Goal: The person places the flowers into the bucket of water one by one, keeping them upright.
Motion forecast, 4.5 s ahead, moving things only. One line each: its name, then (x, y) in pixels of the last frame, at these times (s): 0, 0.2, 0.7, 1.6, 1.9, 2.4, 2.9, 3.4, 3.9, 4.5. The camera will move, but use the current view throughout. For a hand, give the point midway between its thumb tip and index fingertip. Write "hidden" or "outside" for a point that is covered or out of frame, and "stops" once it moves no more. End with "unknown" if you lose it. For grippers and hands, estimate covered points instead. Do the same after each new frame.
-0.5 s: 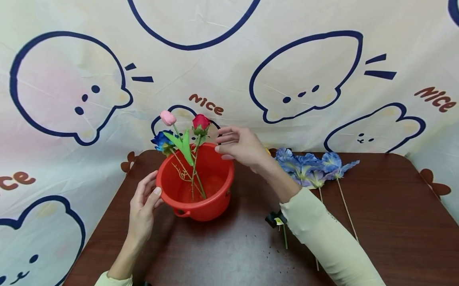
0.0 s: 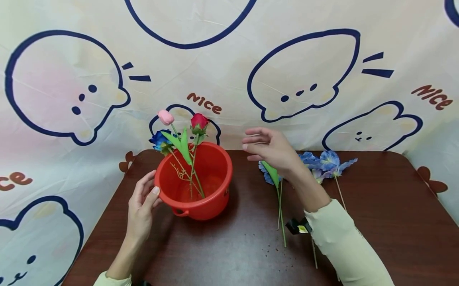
large blue iris flower: (308, 160) (308, 160) (308, 160) (308, 160) (308, 160) (308, 160) (308, 172) (309, 173) (312, 168) (311, 161)
right hand: (238, 140) (248, 140) (280, 146) (304, 177) (303, 183) (300, 188) (300, 191) (300, 191) (301, 188) (301, 185)

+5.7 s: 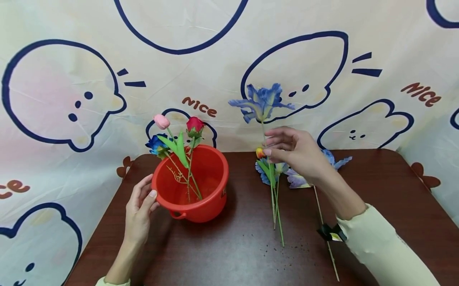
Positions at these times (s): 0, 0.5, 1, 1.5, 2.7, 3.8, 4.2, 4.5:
large blue iris flower: (262, 109) (242, 87) (221, 71) (198, 78) (177, 114) (172, 127) stops
right hand: (260, 143) (239, 125) (220, 111) (200, 114) (181, 140) (179, 154) (186, 150) (202, 144)

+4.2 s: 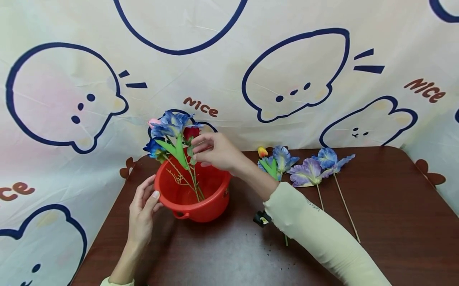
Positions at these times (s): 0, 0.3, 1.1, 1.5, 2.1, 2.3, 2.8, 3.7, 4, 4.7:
purple iris flower: (309, 175) (309, 175) (309, 175) (309, 175) (309, 175) (309, 175) (309, 175) (309, 172) (310, 168) (317, 158)
right hand: (188, 150) (204, 144) (273, 141) (298, 147) (322, 169) (325, 173) (320, 183) (318, 200) (319, 198) (323, 187)

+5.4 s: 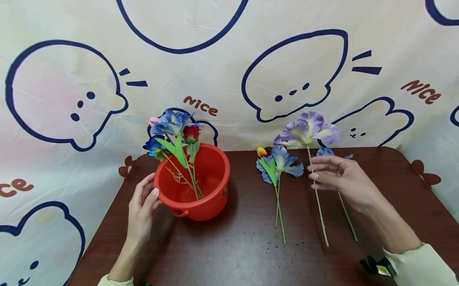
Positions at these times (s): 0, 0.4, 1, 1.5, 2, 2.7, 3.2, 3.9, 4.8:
purple iris flower: (307, 133) (281, 118) (248, 91) (221, 72) (177, 73) (167, 95) (163, 117) (163, 129) (165, 132)
right hand: (306, 168) (283, 153) (251, 130) (224, 115) (189, 114) (177, 129) (174, 145) (175, 158) (177, 160)

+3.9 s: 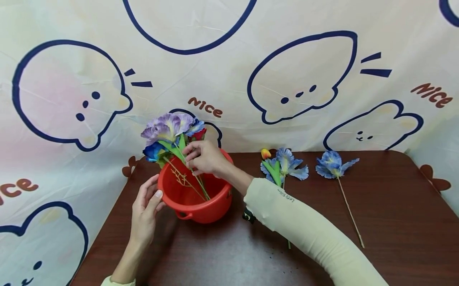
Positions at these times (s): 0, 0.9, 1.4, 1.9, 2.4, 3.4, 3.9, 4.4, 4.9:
right hand: (179, 160) (181, 161) (189, 156) (208, 149) (241, 147) (329, 164) (343, 175) (340, 183) (335, 190)

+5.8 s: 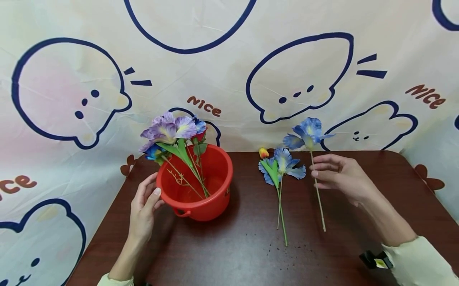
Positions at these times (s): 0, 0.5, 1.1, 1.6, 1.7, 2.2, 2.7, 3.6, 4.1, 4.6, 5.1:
small blue iris flower: (309, 137) (274, 119) (246, 96) (230, 89) (228, 87) (214, 88) (205, 106) (191, 113) (184, 120) (183, 125) (190, 125)
right hand: (308, 166) (274, 151) (243, 131) (226, 125) (224, 124) (210, 123) (203, 135) (192, 145) (190, 150) (186, 154) (191, 150)

